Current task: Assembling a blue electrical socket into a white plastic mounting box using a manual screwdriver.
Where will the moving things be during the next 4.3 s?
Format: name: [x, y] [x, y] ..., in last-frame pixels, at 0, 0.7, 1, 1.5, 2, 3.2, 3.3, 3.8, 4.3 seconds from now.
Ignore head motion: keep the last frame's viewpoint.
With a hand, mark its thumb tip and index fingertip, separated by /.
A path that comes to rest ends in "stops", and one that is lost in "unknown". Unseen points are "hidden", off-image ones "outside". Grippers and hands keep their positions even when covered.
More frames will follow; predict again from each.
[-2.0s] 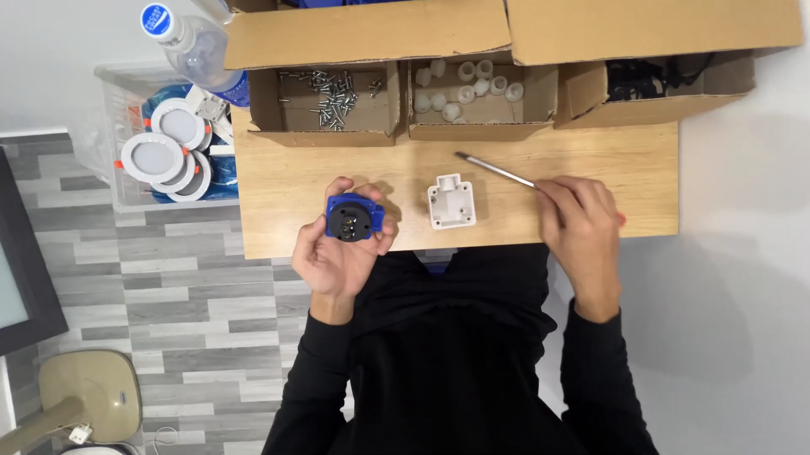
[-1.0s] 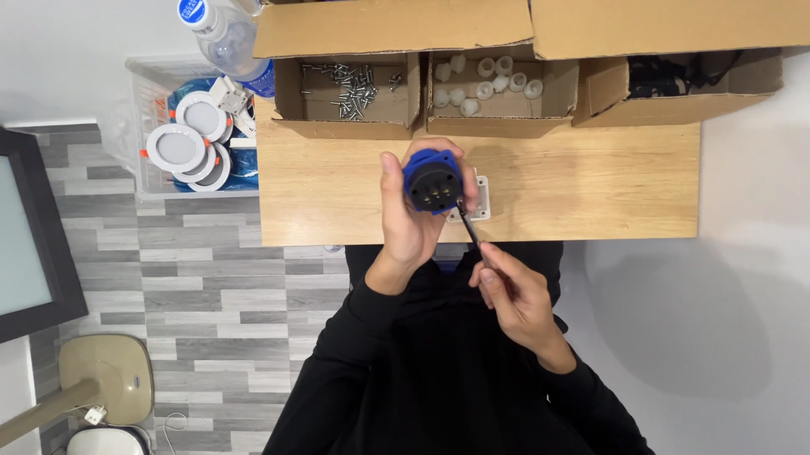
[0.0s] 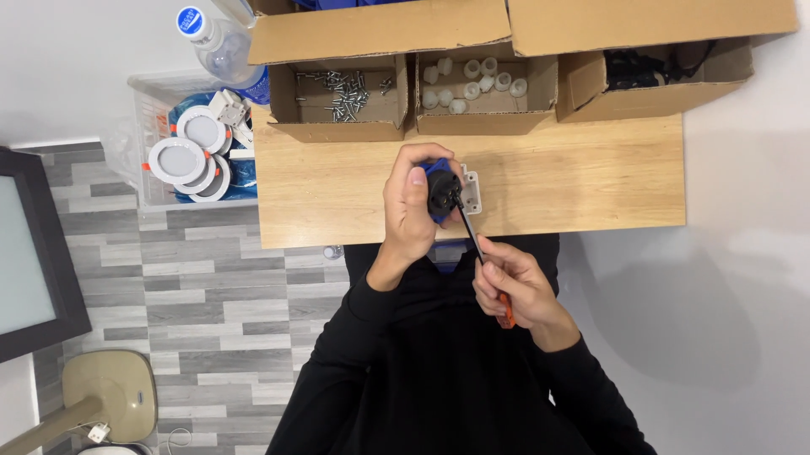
blue socket with black back: [442, 191] [427, 215] [421, 231] [423, 249] [438, 271] [477, 259] [477, 261] [397, 258] [367, 268]
metal screwdriver shaft: [470, 230] [453, 257] [451, 256] [451, 283] [461, 291] [483, 277] [485, 281] [429, 280] [406, 288]
orange screwdriver handle: [504, 310] [489, 358] [488, 366] [488, 379] hidden hidden hidden hidden [446, 374]
left hand: [414, 167]/[449, 155] [396, 181]/[439, 184] [391, 201]/[431, 206] [399, 217]/[434, 223] [410, 244]/[447, 243] [450, 235]/[483, 233] [447, 239]/[483, 235] [364, 240]/[398, 232] [332, 254]/[369, 243]
right hand: [490, 268]/[475, 237] [476, 295]/[454, 259] [474, 287]/[462, 257] [474, 315]/[457, 282] [483, 319]/[469, 290] [507, 306]/[498, 285] [509, 309]/[500, 286] [454, 309]/[439, 283] [429, 317]/[406, 290]

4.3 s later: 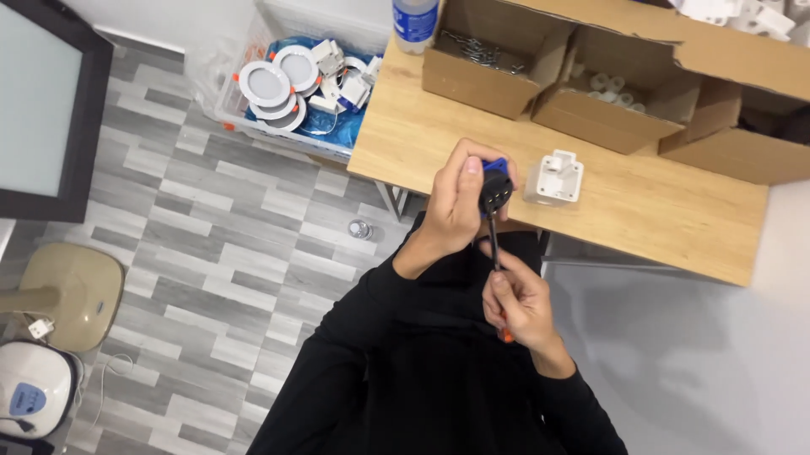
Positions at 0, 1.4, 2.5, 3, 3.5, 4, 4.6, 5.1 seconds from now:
blue socket with black back: [495, 186] [420, 192] outside outside outside outside outside outside
metal screwdriver shaft: [492, 238] [599, 162] [607, 151] stops
orange screwdriver handle: [505, 331] [706, 218] [663, 178] stops
left hand: [472, 159]/[504, 164] [448, 322]/[409, 13] outside outside outside outside outside outside
right hand: [498, 276]/[486, 243] [621, 183]/[622, 171] outside outside outside outside outside outside

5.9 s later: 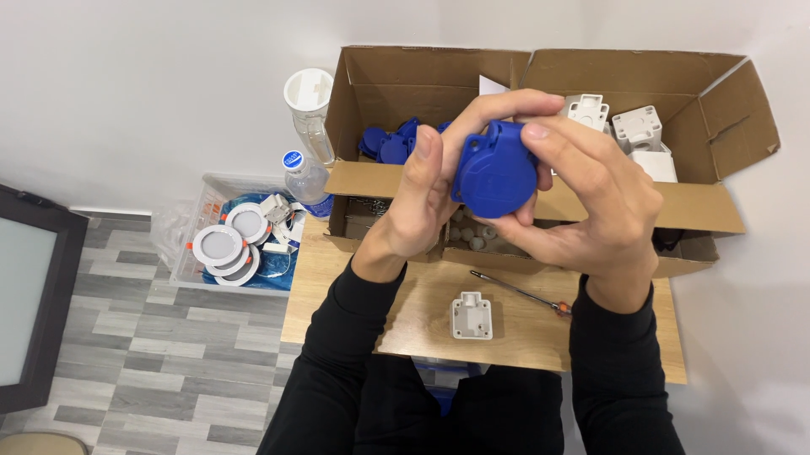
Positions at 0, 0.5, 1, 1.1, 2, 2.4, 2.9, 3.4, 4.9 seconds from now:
blue socket with black back: [496, 171] [497, 171] [497, 177] [498, 178] [520, 173] [505, 183] [500, 197] [495, 180] [536, 184]
left hand: [428, 131]/[555, 108] [434, 139]/[552, 106] [451, 152]/[555, 113] [460, 150]/[553, 116] [496, 137]/[574, 132] [480, 133]/[571, 116] [482, 159]/[567, 126] [492, 198]/[548, 113] [547, 232]/[534, 137]
right hand: [482, 188]/[537, 134] [479, 195]/[534, 133] [477, 204]/[529, 140] [479, 216]/[528, 144] [631, 120]/[546, 146] [577, 217]/[541, 155] [476, 224]/[530, 171] [481, 219]/[535, 167] [570, 220]/[592, 153]

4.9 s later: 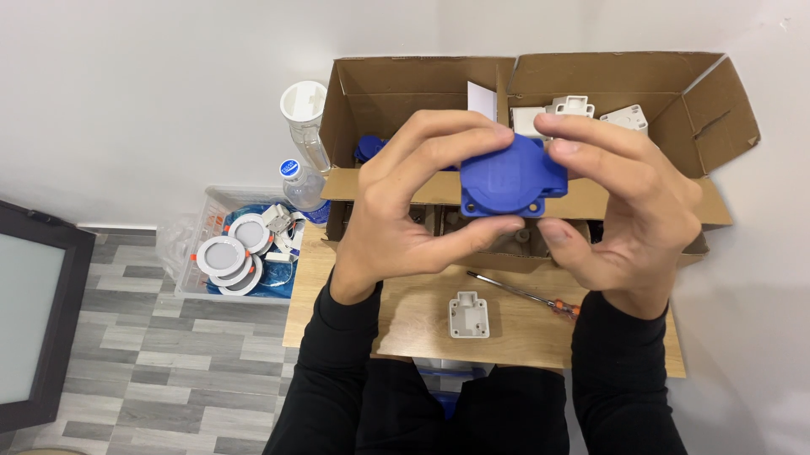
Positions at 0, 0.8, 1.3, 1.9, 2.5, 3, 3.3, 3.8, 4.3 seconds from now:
blue socket with black back: [510, 178] [519, 190] [523, 186] [525, 173] [520, 185] [514, 186] [513, 188] [512, 193] [510, 201]
left hand: [522, 222]/[503, 134] [515, 244]/[505, 137] [512, 220]/[508, 158] [494, 192]/[512, 181] [527, 244]/[501, 148] [524, 225]/[507, 148] [527, 231]/[506, 148] [529, 242]/[500, 148] [527, 256]/[500, 163]
right hand: [544, 211]/[561, 148] [547, 218]/[574, 180] [568, 220]/[585, 152] [545, 203]/[566, 141] [534, 225]/[571, 164] [531, 215]/[565, 169] [533, 220]/[562, 169] [535, 234]/[561, 172] [531, 243]/[567, 187]

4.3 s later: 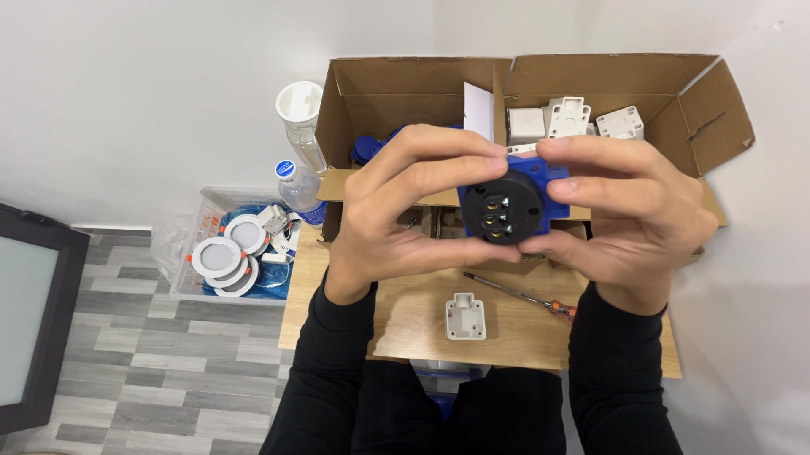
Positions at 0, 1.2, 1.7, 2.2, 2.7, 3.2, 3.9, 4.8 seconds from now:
blue socket with black back: [506, 202] [504, 188] [469, 117] [416, 131] [410, 144] [409, 144] hidden hidden
white plastic mounting box: [464, 317] [464, 317] [464, 317] [464, 317] [454, 318] [447, 319] [536, 213] [568, 243]
left hand: [523, 257]/[496, 164] [515, 205]/[505, 139] [479, 145]/[458, 87] [416, 142]/[416, 111] [399, 161]/[400, 134] [397, 162]/[396, 140] [507, 202]/[520, 112] [537, 283]/[581, 162]
right hand: [528, 244]/[562, 188] [511, 235]/[564, 170] [531, 215]/[563, 168] [448, 292]/[422, 244] [454, 350]/[424, 299] [464, 329]/[439, 299] [514, 239]/[554, 191] [541, 264]/[608, 221]

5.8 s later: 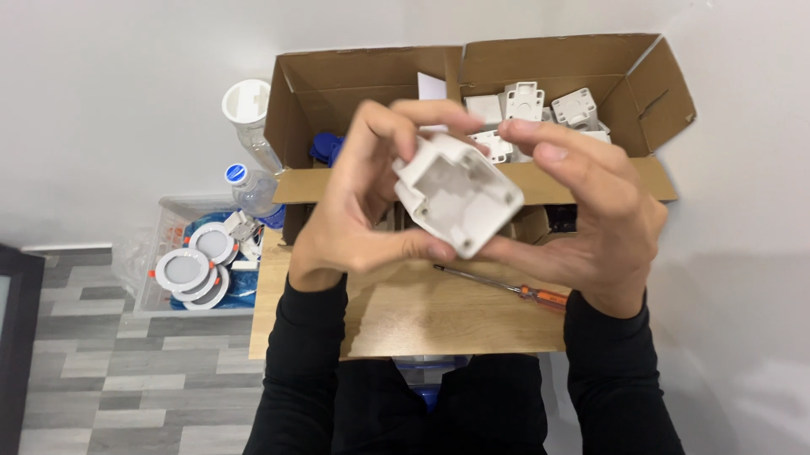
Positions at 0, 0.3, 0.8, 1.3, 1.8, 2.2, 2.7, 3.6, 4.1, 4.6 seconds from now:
white plastic mounting box: [457, 193] [404, 202] [418, 321] [429, 326] stops
metal screwdriver shaft: [477, 278] [477, 278] [477, 278] [419, 256] [478, 331] [461, 328] [461, 298] [406, 301] [404, 300] [401, 296]
orange screwdriver handle: [547, 298] [547, 298] [547, 298] [555, 297] [494, 374] [443, 388] [368, 352] [376, 332] stops
left hand: [458, 250]/[416, 159] [434, 251]/[411, 158] [437, 337]/[418, 292] [444, 334]/[424, 296] [469, 414]/[442, 356] [464, 410]/[466, 376] [419, 364]/[387, 362] [427, 341]/[387, 333] stops
right hand: [459, 239]/[546, 157] [472, 251]/[524, 183] [489, 315]/[492, 295] [499, 283]/[494, 275] [517, 378]/[530, 388] [481, 396]/[482, 398] [509, 323]/[514, 320] [442, 339]/[441, 334] [437, 335]/[436, 329] [437, 333]/[436, 328]

